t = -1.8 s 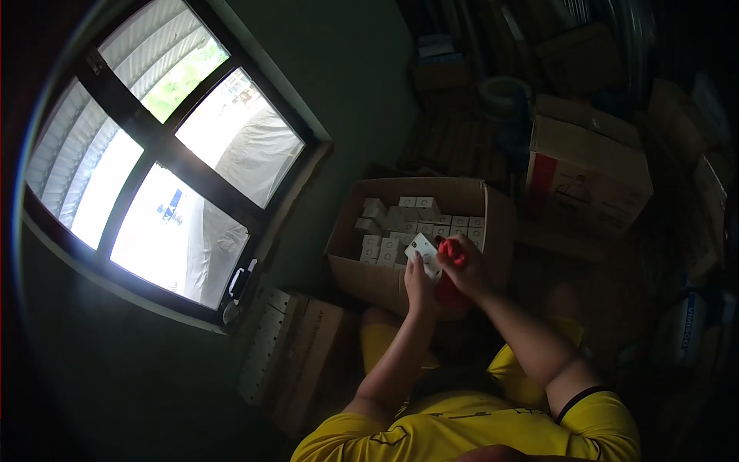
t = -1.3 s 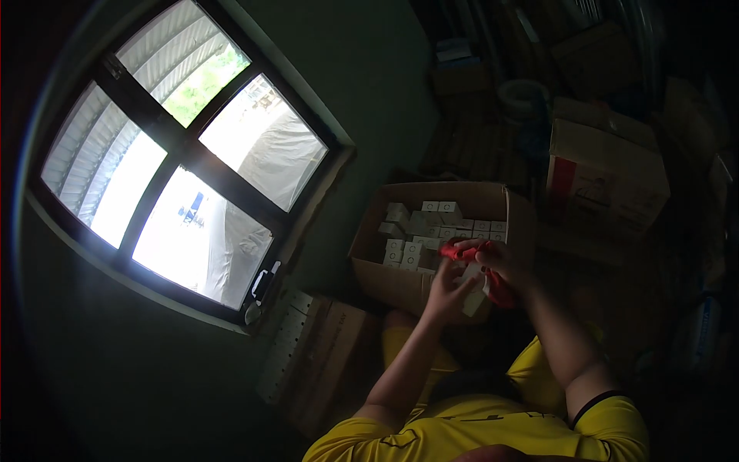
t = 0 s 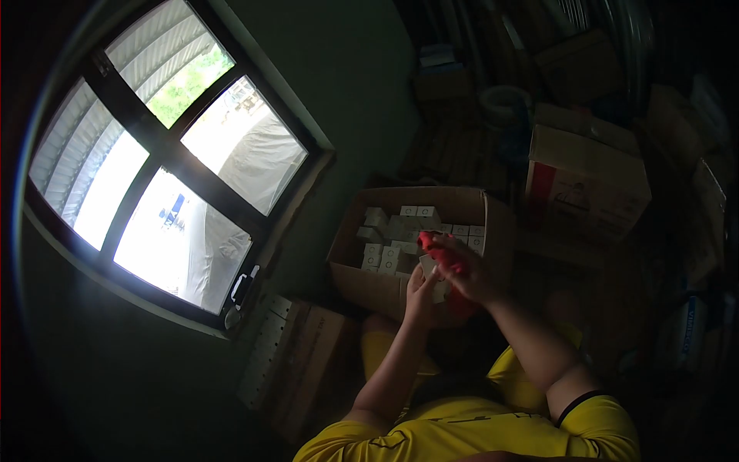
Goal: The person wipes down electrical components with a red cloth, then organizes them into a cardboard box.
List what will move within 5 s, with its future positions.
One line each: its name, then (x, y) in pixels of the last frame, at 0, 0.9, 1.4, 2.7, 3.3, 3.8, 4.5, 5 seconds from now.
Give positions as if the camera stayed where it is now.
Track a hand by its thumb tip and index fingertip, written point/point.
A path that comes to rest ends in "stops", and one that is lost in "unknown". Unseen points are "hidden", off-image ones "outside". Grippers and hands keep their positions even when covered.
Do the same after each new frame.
red cloth: (448, 266) (448, 259) (448, 253) (491, 258) (487, 262) stops
white plastic electrical box: (432, 277) (444, 277) (451, 278) (243, 410) (267, 412) stops
left hand: (432, 268)/(439, 259) (451, 273)/(453, 255) (455, 281)/(447, 255) (228, 409)/(235, 412) (253, 410)/(257, 412) (251, 409)/(253, 409) (262, 389)/(261, 390) (272, 378)/(268, 380)
right hand: (441, 268)/(439, 241) (447, 276)/(450, 237) (466, 260)/(457, 238) (499, 229)/(488, 236) (491, 233)/(483, 240) stops

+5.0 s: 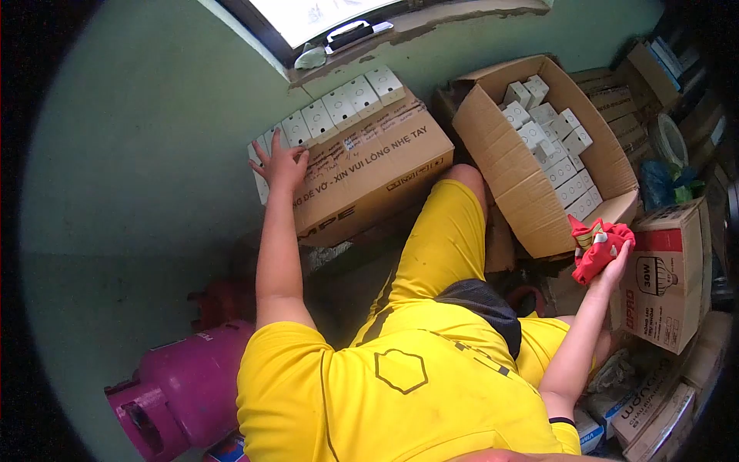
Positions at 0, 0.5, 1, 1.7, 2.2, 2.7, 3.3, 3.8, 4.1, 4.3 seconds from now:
red cloth: (598, 247) (599, 247) (597, 244) (608, 234) (627, 214) (626, 235) (621, 233) (593, 216) (614, 228) (606, 232)
white plastic electrical box: hidden hidden hidden hidden (600, 139) (615, 203) (604, 207) (580, 186) (566, 262) (593, 204)
left hand: (309, 155)/(302, 153) (342, 140)/(333, 135) (365, 109)/(353, 104) (550, 156)/(557, 147) (599, 131)/(600, 132) (619, 196)/(618, 196) (609, 198)/(606, 192) (582, 167)/(589, 189) (590, 233)/(581, 237) (595, 180)/(597, 199)
right hand: (630, 240)/(615, 228) (631, 241)/(615, 229) (629, 236)/(619, 226) (639, 225)/(631, 217) (653, 228)/(644, 209) (643, 226)/(645, 219) (636, 220)/(633, 206) (586, 220)/(607, 194) (629, 230)/(628, 211) (607, 230)/(627, 212)

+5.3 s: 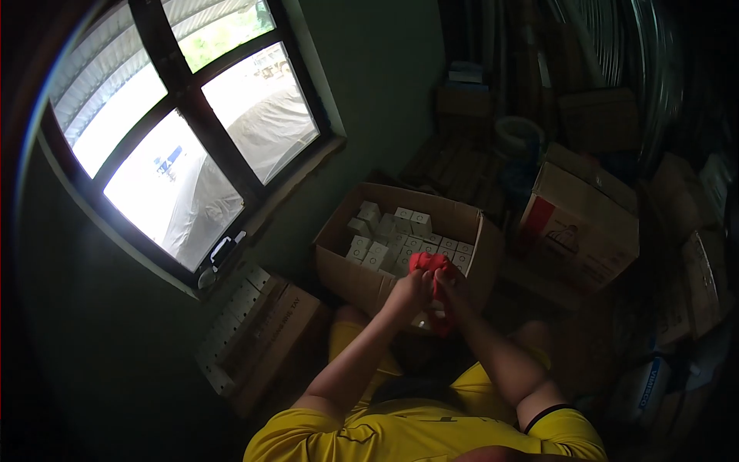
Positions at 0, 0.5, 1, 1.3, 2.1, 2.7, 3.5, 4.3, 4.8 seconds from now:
red cloth: (433, 277) (458, 278) (438, 264) (430, 274) (445, 289) (449, 282) (457, 260) (433, 283) (433, 305)
white plastic electrical box: (423, 312) (436, 275) (420, 269) (415, 275) (426, 296) (435, 294) (448, 286) (391, 264) (395, 281)
left hand: (429, 274)/(426, 280) (435, 283)/(420, 263) (413, 274)/(409, 265) (408, 267)/(408, 265) (426, 274)/(420, 276) (425, 282)/(431, 277) (454, 288)/(452, 268) (414, 286)/(396, 260) (400, 308)/(400, 271)
right hand: (439, 270)/(435, 262) (477, 253)/(458, 255) (445, 260)/(436, 254) (435, 266)/(432, 255) (444, 270)/(435, 264) (449, 260)/(443, 259) (487, 256)/(446, 248) (435, 267)/(430, 258) (454, 264)/(427, 262)

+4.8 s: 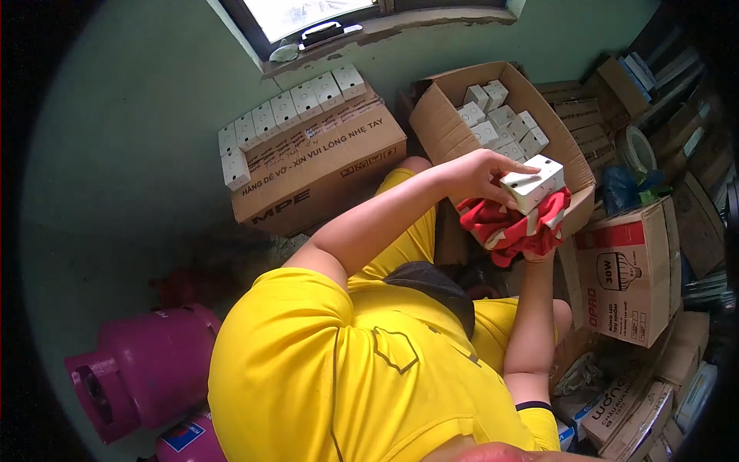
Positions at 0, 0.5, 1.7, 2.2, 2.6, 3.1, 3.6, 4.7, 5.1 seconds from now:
red cloth: (516, 225) (511, 200) (532, 215) (566, 213) (609, 226) (609, 224) (589, 208) (573, 211) (572, 207)
white plastic electrical box: (532, 182) (472, 129) (255, 156) stops
white plastic electrical box: (535, 141) (535, 141) (535, 141) (535, 141) (535, 141) (546, 144) (563, 148) (543, 179) (543, 172)
left hand: (511, 210)/(536, 176) (468, 167)/(470, 134) (265, 172)/(255, 157) (382, 133)/(375, 107) (538, 152)/(549, 132) (538, 156)/(543, 143) (566, 149)/(578, 162) (552, 200)/(560, 195) (558, 180)/(563, 191)
right hand: (562, 208)/(542, 184) (550, 201)/(536, 186) (576, 216)/(567, 199) (609, 227)/(602, 204) (624, 245)/(622, 214) (622, 235)/(617, 217) (603, 203)/(599, 189) (575, 204)/(579, 192) (579, 208)/(592, 197)

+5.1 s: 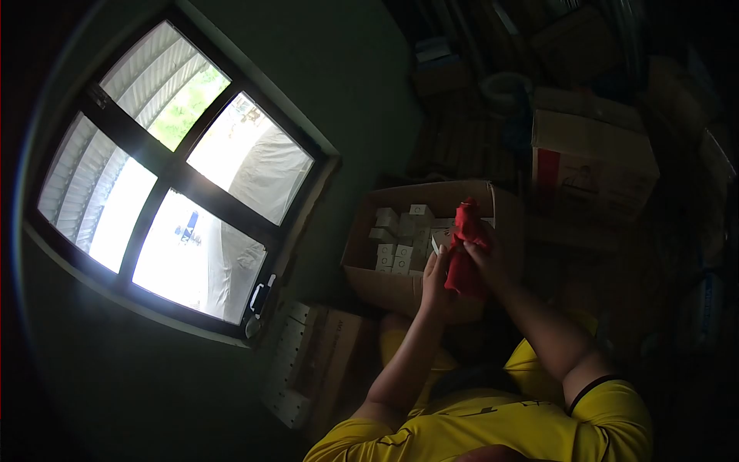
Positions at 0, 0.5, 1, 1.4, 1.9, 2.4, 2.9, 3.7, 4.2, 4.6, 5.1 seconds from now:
red cloth: (465, 247) (462, 245) (507, 221) (435, 255) (462, 263) (484, 251) (460, 263) (480, 275) (493, 244) (501, 243) (499, 231)
white plastic electrical box: (439, 245) (441, 254) (442, 263) (439, 258) (434, 252) (458, 259) (451, 289) (451, 256) (470, 259) (487, 276) (483, 276)
left hand: (438, 249)/(453, 244) (440, 247)/(448, 240) (428, 267)/(430, 256) (421, 255)/(432, 243) (422, 256)/(436, 247) (455, 266)/(451, 250) (428, 250)/(454, 261) (436, 261)/(433, 248) (470, 262)/(456, 240) (480, 281)/(478, 260) (488, 291)/(478, 259)
right hand: (467, 243)/(471, 219) (468, 250)/(478, 224) (505, 209)/(516, 193) (442, 282)/(442, 238) (468, 258)/(466, 242) (489, 248)/(478, 242) (455, 274)/(454, 247) (477, 246)/(476, 238) (500, 244)/(500, 229) (513, 235)/(502, 225) (500, 247)/(501, 230)

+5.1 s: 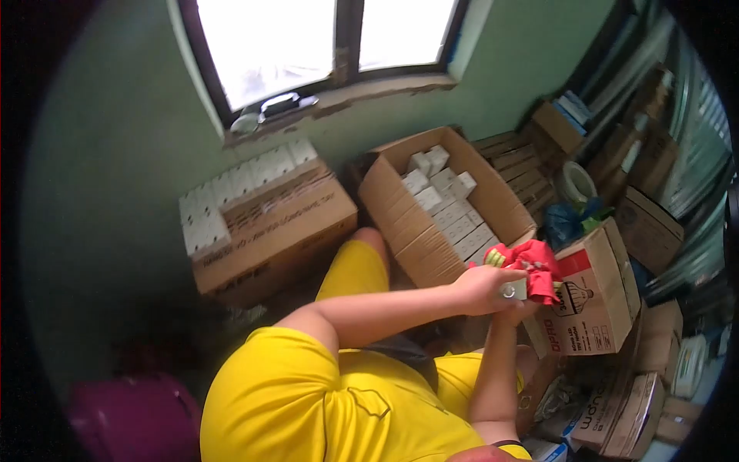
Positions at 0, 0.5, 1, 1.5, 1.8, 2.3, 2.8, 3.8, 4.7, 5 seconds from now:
red cloth: (530, 268) (498, 277) (489, 274) (498, 281) (500, 280) (510, 267) (511, 257) (535, 243) (530, 267) (489, 250)
white plastic electrical box: (513, 288) (294, 196) (243, 215) (235, 218) (235, 218) (237, 222) (237, 222) hidden hidden hidden
white plastic electrical box: (463, 184) (463, 184) (463, 184) (463, 184) (463, 184) (463, 184) (464, 187) (487, 191) (484, 218) (482, 230)
left hand: (511, 302)/(523, 274) (305, 193)/(298, 191) (254, 245)/(253, 209) (249, 233)/(236, 213) (249, 231)/(235, 208) (396, 203)/(395, 180) (470, 198)/(473, 176) (498, 196)/(501, 200) (509, 280)/(520, 264) (500, 228)/(503, 210)
right hand: (521, 278)/(529, 268) (514, 270)/(516, 262) (503, 265)/(503, 260) (519, 273)/(518, 269) (523, 271)/(517, 266) (539, 260)/(525, 248) (542, 253)/(533, 245) (553, 246)/(536, 232) (538, 272)/(522, 260) (475, 262)/(476, 262)

